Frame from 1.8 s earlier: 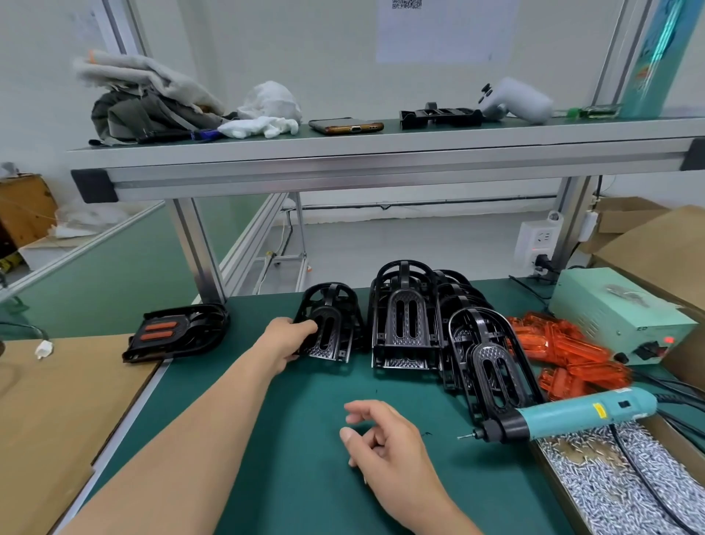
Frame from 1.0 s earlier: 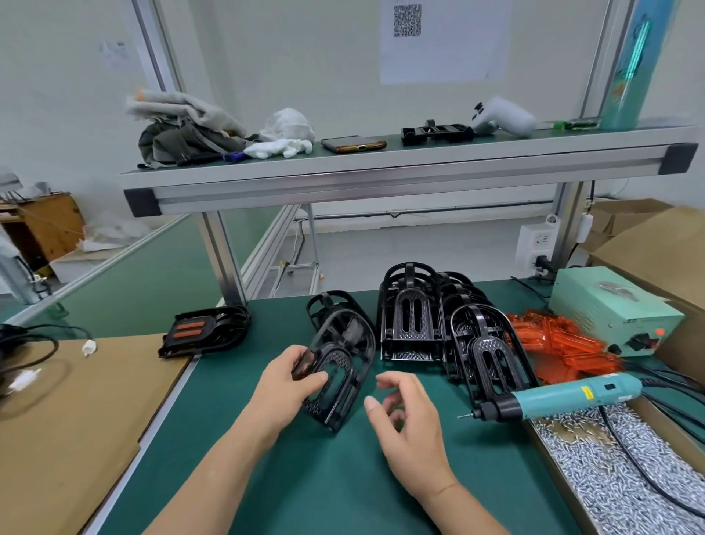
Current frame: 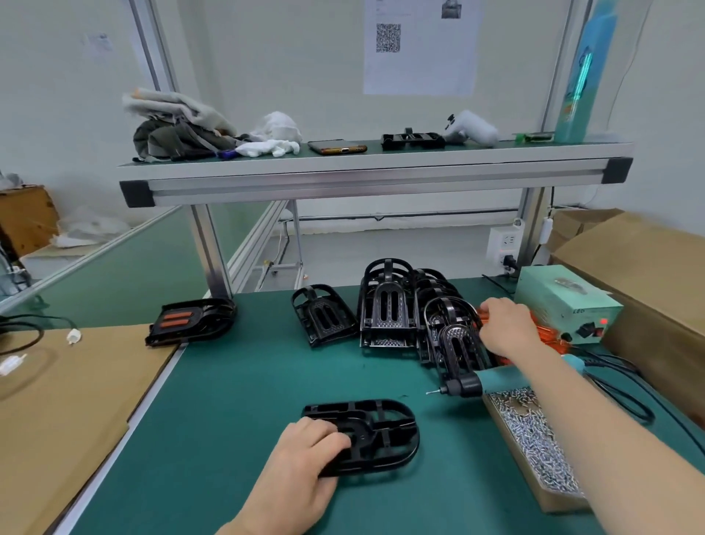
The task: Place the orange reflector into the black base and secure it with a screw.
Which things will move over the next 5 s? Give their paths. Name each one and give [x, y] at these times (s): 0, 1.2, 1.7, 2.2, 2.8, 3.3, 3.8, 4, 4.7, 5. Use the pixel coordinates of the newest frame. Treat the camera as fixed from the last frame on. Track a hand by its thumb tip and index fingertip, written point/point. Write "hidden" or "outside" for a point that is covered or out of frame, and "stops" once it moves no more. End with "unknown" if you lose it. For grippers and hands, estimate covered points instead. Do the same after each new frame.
black plastic pedal base: [361, 437] [378, 463] [383, 484] [383, 501] stops
orange reflector: hidden hidden [493, 321] [400, 362] [366, 410] [363, 416] [377, 431] [366, 433] [359, 450] [361, 447]
left hand: [329, 471]/[350, 448] [362, 487]/[339, 460] [362, 481]/[348, 450] [332, 443]/[318, 415] [346, 434]/[352, 423] [357, 423]/[364, 426] [370, 449]/[367, 442] [363, 453]/[353, 409] [356, 471]/[341, 413] [299, 434]/[307, 413]
right hand: [490, 325]/[485, 308] [506, 331]/[499, 326] [503, 317]/[497, 318] [417, 371]/[410, 368] [379, 415]/[374, 415] [378, 414]/[368, 417] [385, 415]/[377, 407] [391, 423]/[380, 414] [383, 447]/[382, 446] [381, 444]/[383, 445]

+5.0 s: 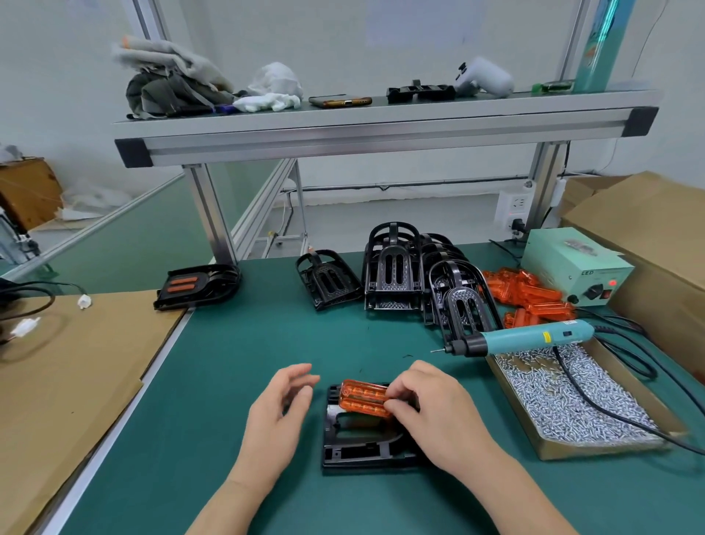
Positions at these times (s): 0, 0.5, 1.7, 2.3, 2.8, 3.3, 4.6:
orange reflector: [366, 399] [356, 418] [367, 426] stops
left hand: [306, 388]/[313, 368] [329, 407]/[335, 405] [338, 405]/[341, 415] [333, 405]/[343, 407] [322, 386]/[328, 384] [327, 379]/[338, 383] [362, 390]/[367, 391]
right hand: [385, 397]/[387, 398] [372, 403]/[372, 407] [523, 382]/[508, 368] [530, 374]/[520, 381] [528, 369]/[518, 373] [519, 355]/[530, 368] [379, 366]/[384, 352]

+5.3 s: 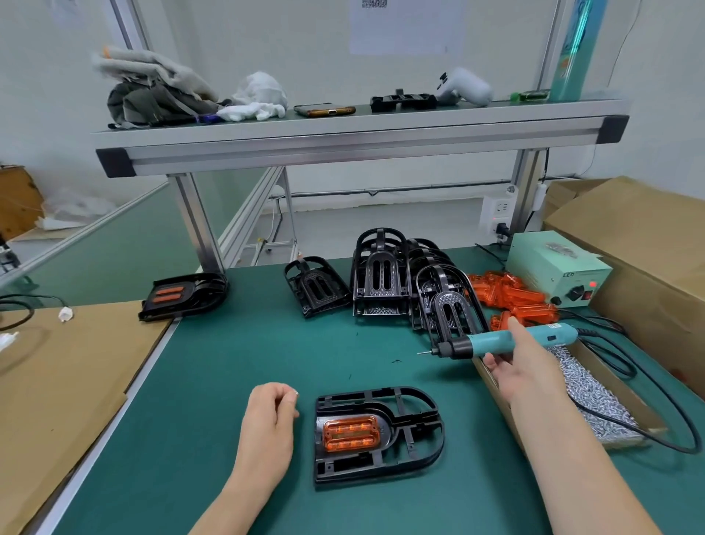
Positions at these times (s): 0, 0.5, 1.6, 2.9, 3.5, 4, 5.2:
teal electric screwdriver: [507, 341] [520, 335] [475, 322] [472, 333] [464, 339] [450, 324] [420, 319]
left hand: [286, 391]/[294, 404] [290, 394]/[298, 405] [352, 400]/[359, 419] [354, 404]/[361, 419] [337, 401]/[343, 408] [355, 440]/[363, 437] [355, 440]/[361, 439]
right hand: [504, 315]/[507, 328] [502, 304]/[507, 310] [444, 290]/[457, 303] [448, 297]/[456, 312] [445, 305]/[451, 319] [410, 304]/[416, 319] [380, 313]/[392, 331]

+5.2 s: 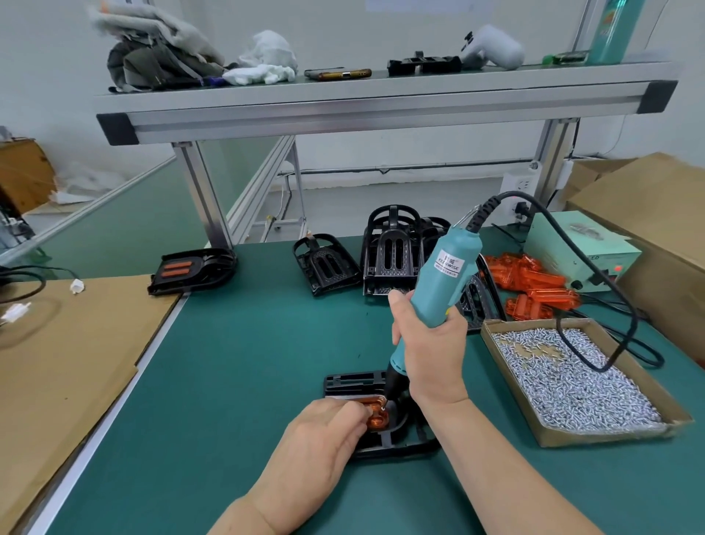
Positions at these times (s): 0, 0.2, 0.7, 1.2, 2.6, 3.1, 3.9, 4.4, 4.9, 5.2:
teal electric screwdriver: [435, 300] [430, 299] [448, 295] [475, 326] [446, 345] [444, 346] [441, 346] [445, 343] [440, 340] [439, 340]
left hand: [363, 421]/[369, 420] [362, 421]/[367, 418] [358, 422]/[363, 415] [344, 410]/[353, 411] [323, 396]/[327, 397] stops
right hand: [392, 293]/[405, 311] [384, 298]/[393, 313] [398, 287]/[404, 302] [448, 292]/[456, 309] [420, 323]/[428, 324] [417, 324]/[427, 327] [413, 325]/[426, 325] [415, 322]/[425, 324] [411, 319]/[424, 321] [411, 318]/[422, 320]

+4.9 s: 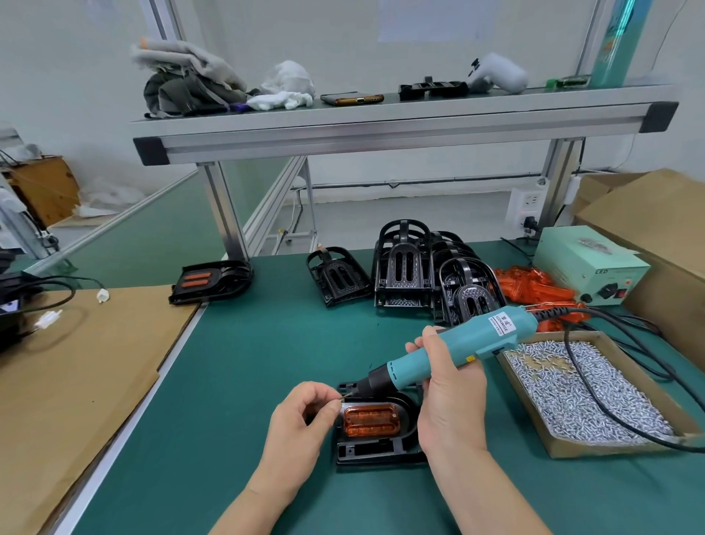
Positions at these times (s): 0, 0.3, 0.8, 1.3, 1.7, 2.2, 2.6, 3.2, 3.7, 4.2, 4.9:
black plastic pedal base: [386, 426] [386, 426] [386, 426] [386, 426] [386, 426] [389, 426] [388, 426] [387, 426] [387, 426] [385, 426] [372, 401]
orange reflector: [371, 421] [371, 421] [371, 421] [371, 421] [371, 421] [371, 421] [371, 421] [371, 421] [371, 421] [371, 421] [351, 405]
teal electric screwdriver: [449, 350] [448, 349] [452, 351] [453, 352] [450, 328] [414, 317] [403, 318] [388, 317] [384, 318] [416, 306] [519, 336]
left hand: [336, 403]/[342, 405] [336, 402]/[342, 406] [335, 402]/[341, 406] [337, 404]/[342, 410] [343, 410]/[349, 398] [374, 471]/[334, 354] [374, 465]/[327, 352] [376, 464]/[329, 350] [375, 465]/[329, 351] [374, 466]/[327, 350] [355, 440]/[314, 349]
right hand: [422, 329]/[434, 331] [422, 328]/[432, 330] [424, 330]/[435, 333] [427, 329]/[436, 334] [423, 309]/[434, 315] [380, 308]/[387, 314] [367, 312]/[376, 316] [351, 319]/[362, 316] [351, 321]/[362, 332] [377, 298]/[386, 299] [510, 300]/[518, 313]

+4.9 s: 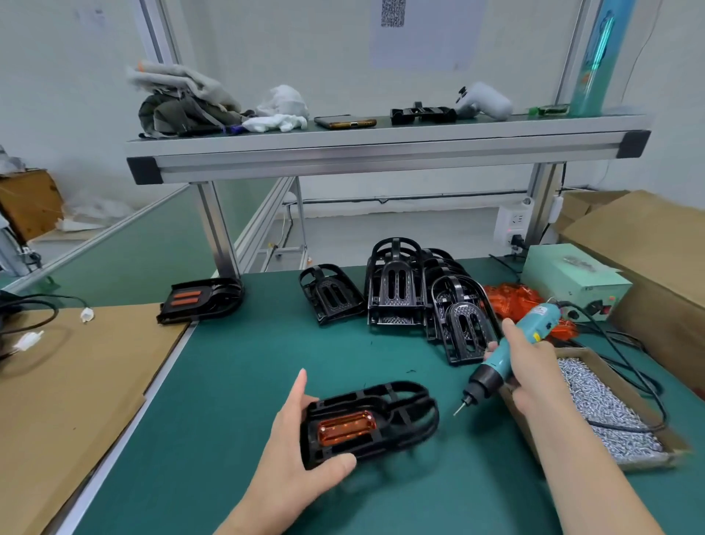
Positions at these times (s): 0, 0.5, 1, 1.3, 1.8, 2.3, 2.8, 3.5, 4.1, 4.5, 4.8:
black plastic pedal base: [369, 424] [349, 393] [343, 387] [340, 385] [330, 369] [320, 367] [339, 375] [329, 341] [242, 312] [204, 291] [198, 295]
orange reflector: [346, 427] [328, 405] [324, 399] [320, 398] [313, 398] [308, 395] [321, 396] [307, 348] [221, 311] [185, 291] [178, 297]
left hand: [351, 464]/[309, 370] [323, 435]/[293, 369] [316, 426]/[291, 368] [309, 424]/[290, 370] [291, 404]/[285, 373] [275, 406]/[286, 378] [287, 391]/[290, 371] [305, 372]/[311, 371] [220, 334]/[227, 331] [180, 315]/[182, 304] [167, 316]/[173, 309]
right hand: [502, 317]/[509, 330] [502, 331]/[523, 346] [500, 339]/[549, 333] [509, 334]/[541, 327] [419, 364]/[403, 303] [347, 349]/[343, 332] [360, 366]/[360, 362] [353, 359]/[359, 357] [334, 373]/[341, 368] stops

